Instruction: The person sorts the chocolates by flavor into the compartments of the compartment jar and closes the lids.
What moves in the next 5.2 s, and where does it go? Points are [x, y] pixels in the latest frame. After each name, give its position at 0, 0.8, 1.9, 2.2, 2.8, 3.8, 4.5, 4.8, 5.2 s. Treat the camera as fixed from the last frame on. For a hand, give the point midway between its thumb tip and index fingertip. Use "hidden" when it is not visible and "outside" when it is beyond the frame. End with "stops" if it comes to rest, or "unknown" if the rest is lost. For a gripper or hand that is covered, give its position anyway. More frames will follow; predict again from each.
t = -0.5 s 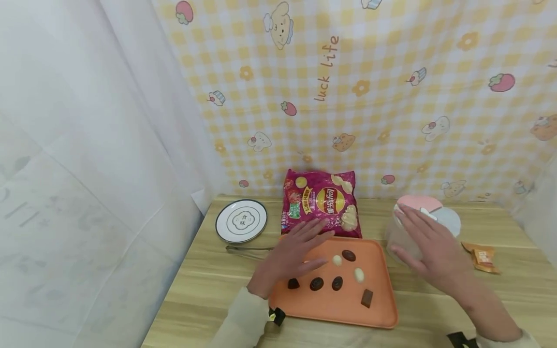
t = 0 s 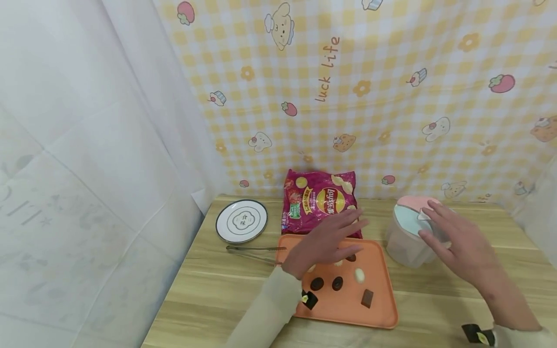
mint green jar lid flap: [409, 221] [409, 221] [416, 227] [417, 227] [417, 226] [422, 218] [422, 211] stops
left hand: [363, 236] [399, 215] [407, 223] [408, 223] [409, 221] [409, 210] [408, 203] [408, 202] [384, 205]
right hand: [420, 223] [417, 226] [420, 229] [420, 229] [421, 228] [425, 219] [435, 213] stops

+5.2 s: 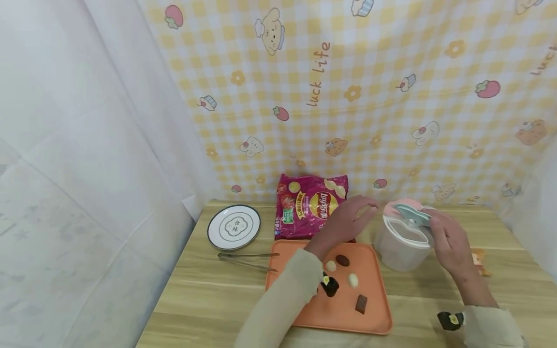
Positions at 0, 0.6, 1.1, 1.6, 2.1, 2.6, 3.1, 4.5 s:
metal tongs: [248, 258] [248, 258] [248, 258] [248, 258] [254, 257] [256, 256] [255, 255] [263, 290]
left hand: [377, 209] [298, 228] [258, 252] [252, 263] [251, 262] [250, 261] [248, 261] [253, 298]

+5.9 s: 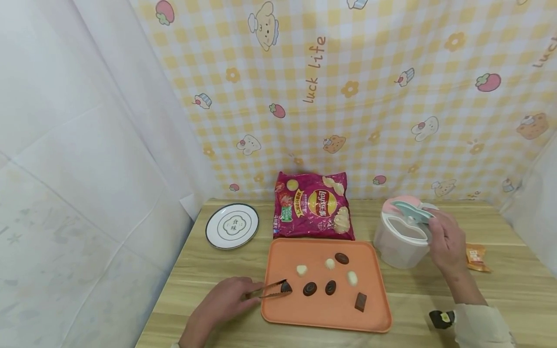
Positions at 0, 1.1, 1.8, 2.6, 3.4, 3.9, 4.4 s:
metal tongs: [261, 293] [266, 284] [313, 256] [354, 238] [370, 234] stops
dark heart-shaped chocolate: [285, 287] [292, 276] [340, 248] [380, 227] [396, 222] [396, 222] [393, 255]
left hand: [260, 297] [265, 286] [313, 259] [355, 240] [372, 235] stops

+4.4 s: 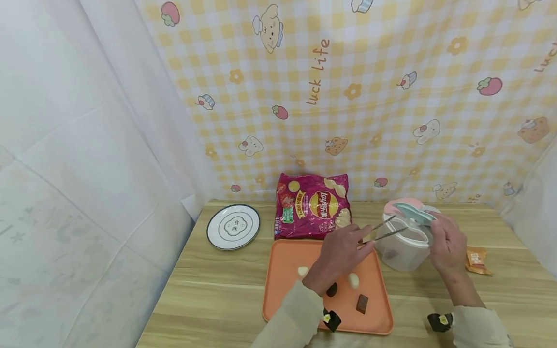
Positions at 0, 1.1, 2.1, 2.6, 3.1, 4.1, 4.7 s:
metal tongs: [374, 234] [338, 241] [305, 265] [314, 263] [319, 260] [324, 260] [324, 260]
left hand: [373, 236] [339, 243] [306, 269] [316, 264] [321, 262] [318, 267] [316, 266]

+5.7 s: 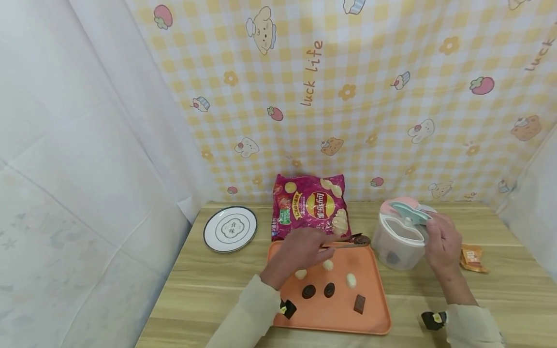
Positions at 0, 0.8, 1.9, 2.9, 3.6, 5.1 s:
metal tongs: [336, 243] [371, 230] [372, 233] [338, 241] [291, 250] [265, 258]
brown oval chocolate: [361, 240] [398, 224] hidden hidden hidden hidden
left hand: [335, 246] [368, 231] [371, 234] [337, 245] [293, 251] [265, 259]

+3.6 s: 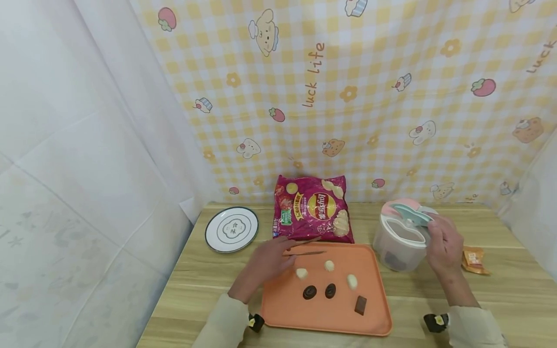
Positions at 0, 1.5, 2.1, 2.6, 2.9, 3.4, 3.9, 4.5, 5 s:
metal tongs: [292, 250] [266, 258] stops
mint green jar lid flap: [411, 214] [411, 214] [412, 214] [413, 215] [413, 214] [413, 216] [410, 220] [408, 226] [405, 229]
left hand: [294, 252] [266, 260] [286, 249] [349, 226] [377, 203] [396, 204] [395, 208] [396, 214] [397, 219]
right hand: [430, 219] [429, 218] [430, 219] [433, 219] [435, 218] [434, 218] [426, 224] [422, 226] [415, 227]

